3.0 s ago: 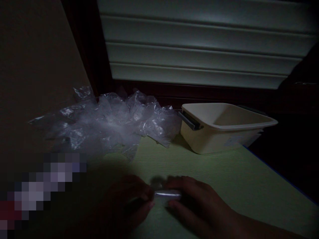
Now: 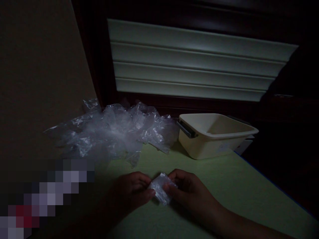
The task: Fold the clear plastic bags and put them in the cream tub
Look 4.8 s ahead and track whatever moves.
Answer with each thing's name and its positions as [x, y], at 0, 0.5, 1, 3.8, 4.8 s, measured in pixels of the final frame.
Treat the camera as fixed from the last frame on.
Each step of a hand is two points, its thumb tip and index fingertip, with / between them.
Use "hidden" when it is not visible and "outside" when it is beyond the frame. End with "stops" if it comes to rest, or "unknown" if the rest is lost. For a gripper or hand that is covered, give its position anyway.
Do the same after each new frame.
small folded clear plastic bag: [161, 189] [159, 194] [185, 161] hidden hidden
right hand: [160, 187]/[166, 189] [161, 190]/[159, 186] [190, 153]/[187, 157] [184, 143]/[180, 142] [139, 164]/[139, 156]

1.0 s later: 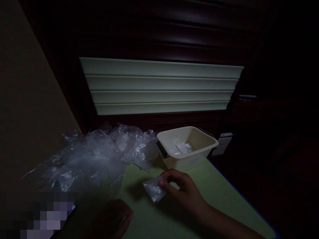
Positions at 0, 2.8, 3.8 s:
left hand: [127, 213]/[131, 216] [174, 164]/[179, 162] [117, 189]/[116, 185]
right hand: [158, 181]/[158, 184] [164, 160]/[162, 158] [124, 189]/[124, 181]

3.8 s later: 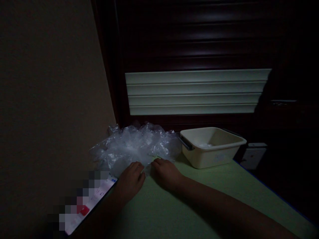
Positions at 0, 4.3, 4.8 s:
large clear plastic bag: [145, 163] [175, 207] [170, 202]
left hand: [146, 171]/[145, 169] [160, 185]/[167, 203] unknown
right hand: [152, 173]/[151, 167] [170, 193]/[171, 182] [177, 171]/[175, 165]

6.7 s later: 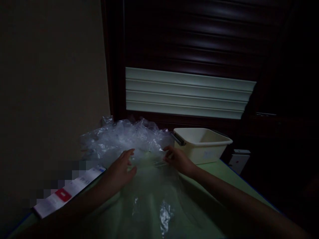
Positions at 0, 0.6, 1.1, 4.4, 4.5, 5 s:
large clear plastic bag: [152, 193] [154, 196] [161, 195] [164, 186] stops
left hand: [137, 165]/[137, 152] [144, 195]/[151, 179] [146, 193]/[152, 177] [159, 210]/[160, 205] [159, 204]/[160, 202] [157, 204]/[155, 204]
right hand: [162, 156]/[161, 153] [162, 186]/[156, 169] [184, 188]/[177, 172] [176, 186]/[175, 192] [174, 183]/[174, 190] [172, 182]/[171, 190]

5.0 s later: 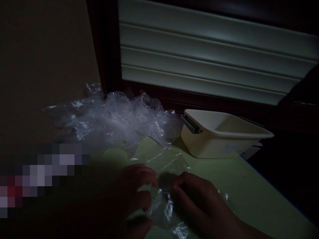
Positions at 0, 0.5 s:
right hand: [176, 187]/[173, 198] [182, 183]/[176, 186]

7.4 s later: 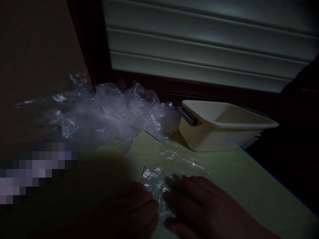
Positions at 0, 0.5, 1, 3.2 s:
large clear plastic bag: [167, 189] [169, 189] [172, 190] [174, 186]
left hand: [154, 218]/[162, 219] [156, 221]/[161, 207] [156, 232]/[166, 222] unknown
right hand: [170, 221]/[164, 200] [176, 211]/[170, 205] [176, 216]/[171, 213] [174, 211]/[171, 212]

